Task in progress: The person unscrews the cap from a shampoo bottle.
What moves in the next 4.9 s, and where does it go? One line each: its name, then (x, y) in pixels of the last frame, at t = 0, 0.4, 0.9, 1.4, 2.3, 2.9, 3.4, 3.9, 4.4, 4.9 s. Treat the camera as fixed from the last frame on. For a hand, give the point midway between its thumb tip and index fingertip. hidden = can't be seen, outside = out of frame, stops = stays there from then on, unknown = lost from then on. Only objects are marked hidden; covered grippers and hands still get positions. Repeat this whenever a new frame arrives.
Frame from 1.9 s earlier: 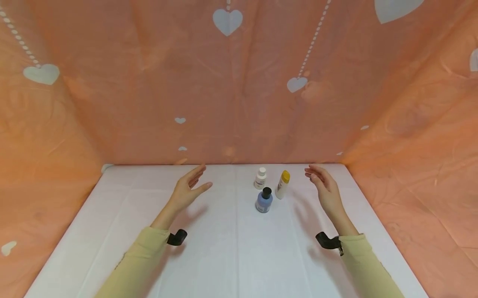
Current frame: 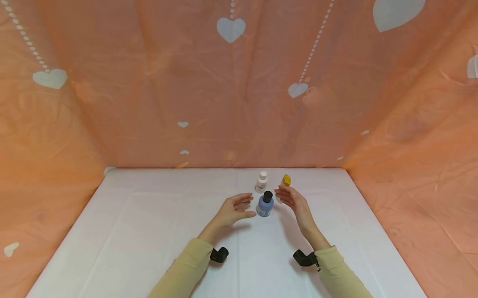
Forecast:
blue shampoo bottle: (265, 206) (265, 206) (264, 207) (265, 206) (257, 207) (243, 212) (235, 215) stops
black bottle cap: (267, 196) (267, 196) (267, 196) (268, 196) (260, 196) (247, 200) (240, 202) stops
left hand: (250, 204) (255, 205) (260, 205) (262, 204) (255, 206) (242, 210) (233, 212) stops
right hand: (282, 188) (277, 193) (267, 197) (264, 196) (256, 197) (243, 200) (237, 203) stops

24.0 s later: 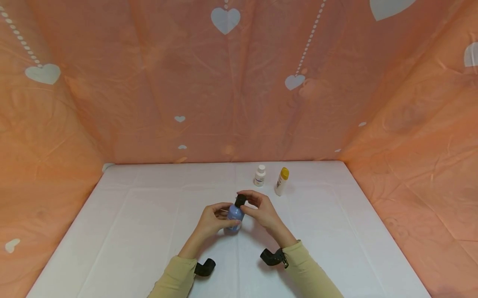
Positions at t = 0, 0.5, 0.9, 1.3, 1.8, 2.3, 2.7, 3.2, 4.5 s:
blue shampoo bottle: (235, 218) (235, 218) (235, 218) (234, 218) (229, 217) (218, 214) (208, 211) (199, 206) (201, 183)
black bottle cap: (240, 200) (241, 200) (241, 200) (243, 198) (246, 195) (244, 197) (240, 197) (233, 194) (225, 184)
left hand: (233, 213) (234, 214) (234, 214) (233, 214) (227, 214) (216, 212) (206, 210) (196, 204) (199, 182)
right hand: (236, 201) (236, 201) (236, 202) (238, 200) (240, 195) (238, 199) (234, 198) (227, 195) (221, 185)

